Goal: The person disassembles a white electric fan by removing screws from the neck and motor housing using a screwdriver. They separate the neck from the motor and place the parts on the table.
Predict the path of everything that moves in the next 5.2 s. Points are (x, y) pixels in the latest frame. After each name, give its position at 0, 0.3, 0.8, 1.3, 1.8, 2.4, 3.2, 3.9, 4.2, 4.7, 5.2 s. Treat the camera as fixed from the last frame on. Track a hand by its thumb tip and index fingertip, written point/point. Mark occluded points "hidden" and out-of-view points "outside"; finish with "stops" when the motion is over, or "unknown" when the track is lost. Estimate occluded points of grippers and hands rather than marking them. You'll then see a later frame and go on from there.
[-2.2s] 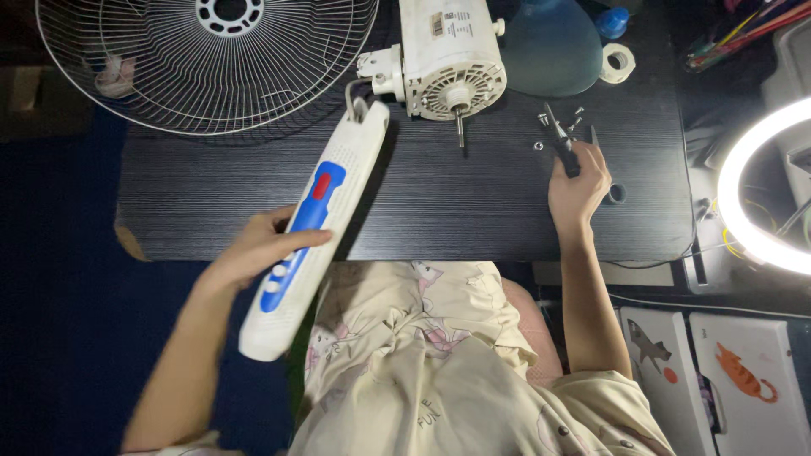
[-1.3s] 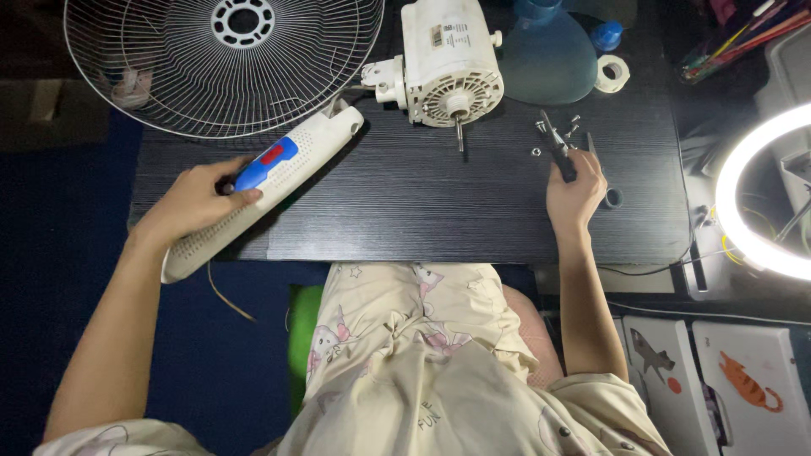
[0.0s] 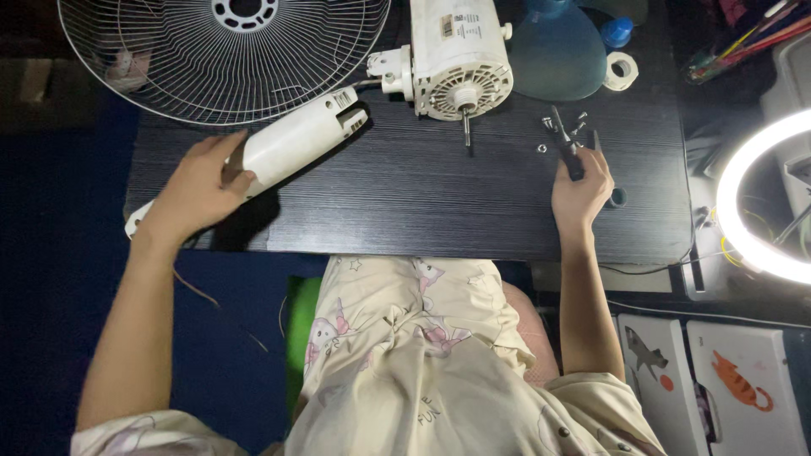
white fan neck with blue control panel: (256, 165) (247, 166) (247, 167) (247, 167) (247, 167) (247, 167) (246, 174) (245, 178) (247, 186) stops
white fan motor housing: (459, 58) (459, 58) (459, 58) (471, 34) (489, 52) (499, 102) (505, 140) (499, 169) (506, 166) (501, 172) (485, 191)
black-handled screwdriver: (568, 147) (567, 148) (587, 140) (596, 136) (593, 137) (595, 132) (592, 136) (591, 139) (599, 147) (592, 216) (575, 226)
left hand: (254, 180)/(241, 132) (289, 181)/(264, 126) (458, 136)/(478, 68) (481, 89)/(502, 67) (496, 105)/(512, 70) (487, 138)/(526, 78) (504, 163)/(537, 119) (507, 191)/(534, 151) (456, 214)/(509, 71) (434, 199)/(441, 138) (411, 173)/(430, 166)
right hand: (564, 153)/(572, 145) (562, 156)/(572, 150) (574, 138)/(583, 147) (584, 132)/(592, 129) (578, 136)/(583, 147) (581, 128)/(584, 142) (579, 133)/(581, 145) (579, 137)/(579, 151) (586, 143)/(585, 151) (588, 189)/(560, 173) (541, 208)/(535, 186)

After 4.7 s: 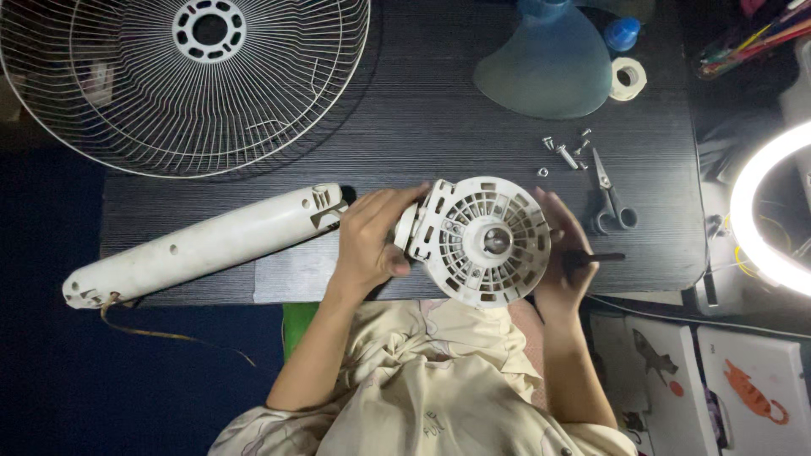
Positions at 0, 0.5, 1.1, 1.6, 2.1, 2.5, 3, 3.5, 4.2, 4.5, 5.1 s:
white fan motor housing: (483, 241) (467, 254) (457, 236) (456, 230) (460, 231) (460, 226) (461, 224) (464, 223) (462, 233) (465, 230) (469, 226)
black-handled screwdriver: (588, 258) (570, 267) (517, 272) (518, 271) (530, 281) (518, 280) (518, 283) (517, 288) (516, 286) (517, 289) (508, 290)
left hand: (411, 267)/(421, 182) (387, 230)/(412, 207) (381, 202)/(403, 201) (390, 208)/(405, 202) (453, 294)/(417, 195) (454, 290)/(418, 182) (457, 287)/(414, 185) (458, 280)/(412, 186) (462, 319)/(442, 195) stops
right hand: (584, 231)/(554, 208) (534, 246)/(527, 222) (472, 242)/(481, 232) (479, 232)/(487, 235) (498, 235)/(498, 239) (472, 245)/(484, 238) (468, 246)/(480, 241) (471, 254)/(483, 249) (473, 253)/(481, 248) (474, 252)/(482, 242) (467, 258)/(472, 238)

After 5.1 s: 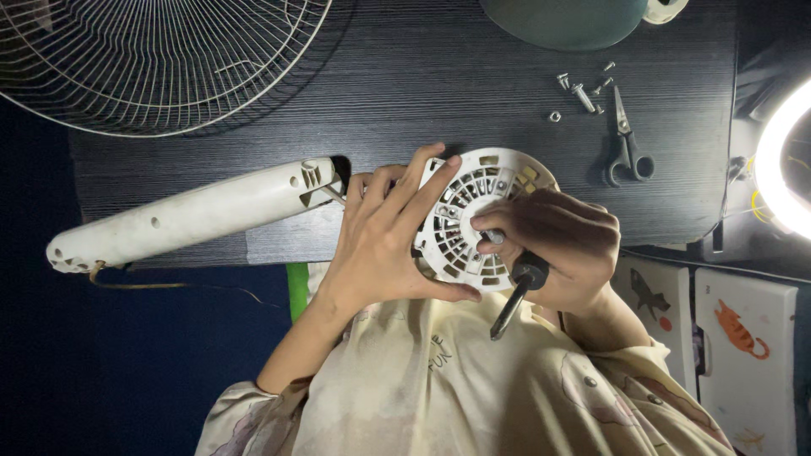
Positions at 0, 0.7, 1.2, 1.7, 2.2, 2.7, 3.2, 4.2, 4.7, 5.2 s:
black-handled screwdriver: (523, 284) (516, 254) (526, 253) (557, 289) (565, 310) (565, 304) (568, 311) (566, 302) (566, 295) (575, 296)
left hand: (468, 301)/(448, 163) (485, 302)/(449, 161) (480, 295)/(426, 151) (428, 266)/(421, 153) (432, 287)/(432, 173) (452, 299)/(430, 166) (433, 298)/(436, 185) (442, 298)/(427, 179) (440, 287)/(429, 179) (440, 283)/(423, 170)
right hand: (477, 243)/(485, 221) (476, 220)/(494, 207) (485, 211)/(505, 196) (500, 238)/(516, 213) (505, 267)/(519, 235) (507, 261)/(523, 228) (510, 264)/(523, 235) (512, 260)/(523, 231) (512, 252)/(525, 224) (504, 252)/(522, 223)

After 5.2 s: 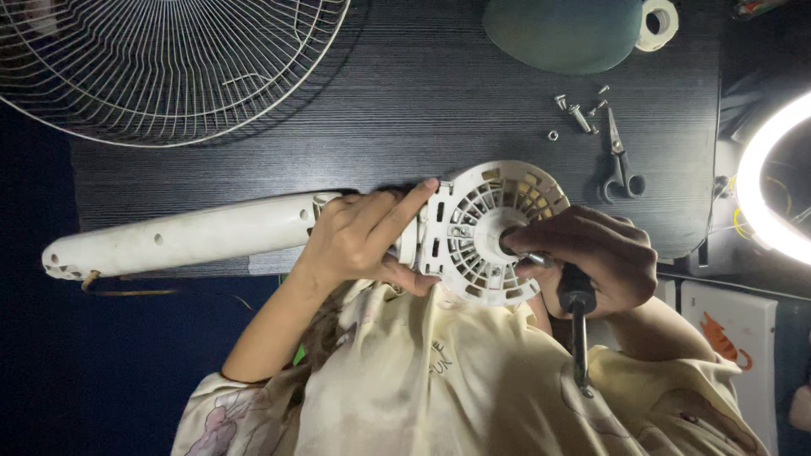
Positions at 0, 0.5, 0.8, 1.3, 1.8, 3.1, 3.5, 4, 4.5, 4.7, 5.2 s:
white fan motor housing: (494, 233) (491, 238) (492, 223) (484, 230) (490, 218) (490, 212) (489, 211) (495, 213) stops
black-handled screwdriver: (578, 312) (570, 318) (573, 292) (559, 286) (550, 279) (560, 256) (566, 264) (567, 275) (571, 274) (566, 281) (554, 282)
left hand: (440, 294)/(425, 182) (440, 312)/(430, 188) (457, 316)/(438, 148) (482, 289)/(432, 178) (489, 281)/(428, 169) (494, 279)/(426, 171) (492, 273)/(425, 170) (500, 283)/(424, 174) (431, 193)/(444, 64) (529, 92)/(530, 47) (583, 92)/(573, 88)
right hand: (507, 266)/(525, 238) (508, 275)/(524, 244) (529, 219)/(529, 219) (505, 234)/(513, 220) (497, 230)/(510, 218) (499, 219)/(505, 207) (501, 223)/(508, 212) (496, 238)/(503, 232) (502, 233)/(512, 220) stops

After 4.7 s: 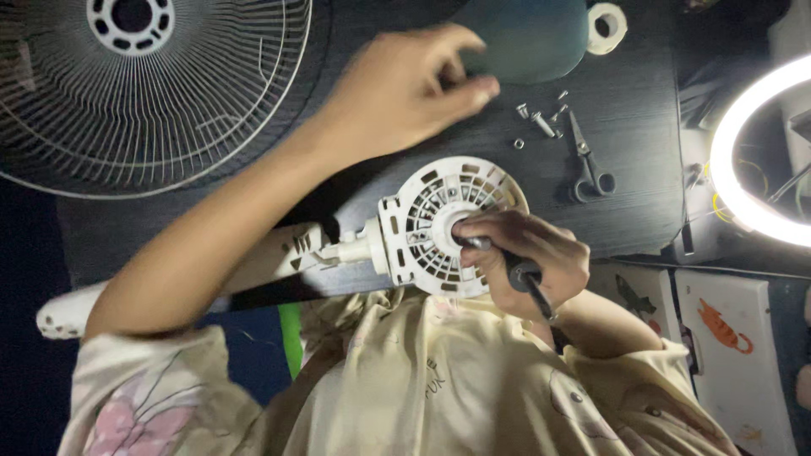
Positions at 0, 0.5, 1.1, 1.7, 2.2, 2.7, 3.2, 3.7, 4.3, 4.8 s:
black-handled screwdriver: (530, 281) (521, 283) (520, 279) (541, 258) (535, 264) (532, 262) (529, 264) (535, 268) stops
small silver screw: (563, 95) hidden hidden hidden (395, 204) (397, 211) (403, 214) (399, 211) hidden hidden
left hand: (475, 106)/(471, 64) (540, 96)/(530, 93) (560, 97)/(546, 97) (366, 185)/(383, 178) (384, 213)/(383, 204) (389, 215)/(388, 208) (396, 214)/(394, 208) (390, 212)/(391, 207) (429, 281)/(428, 263) (453, 295)/(460, 271)
right hand: (465, 241)/(471, 226) (472, 244)/(473, 226) (472, 243)/(475, 224) (477, 221)/(480, 222) (470, 233)/(467, 236) (457, 242)/(466, 227) (459, 241)/(464, 230) (458, 244)/(467, 234) (466, 240)/(470, 233) (469, 241)/(470, 235)

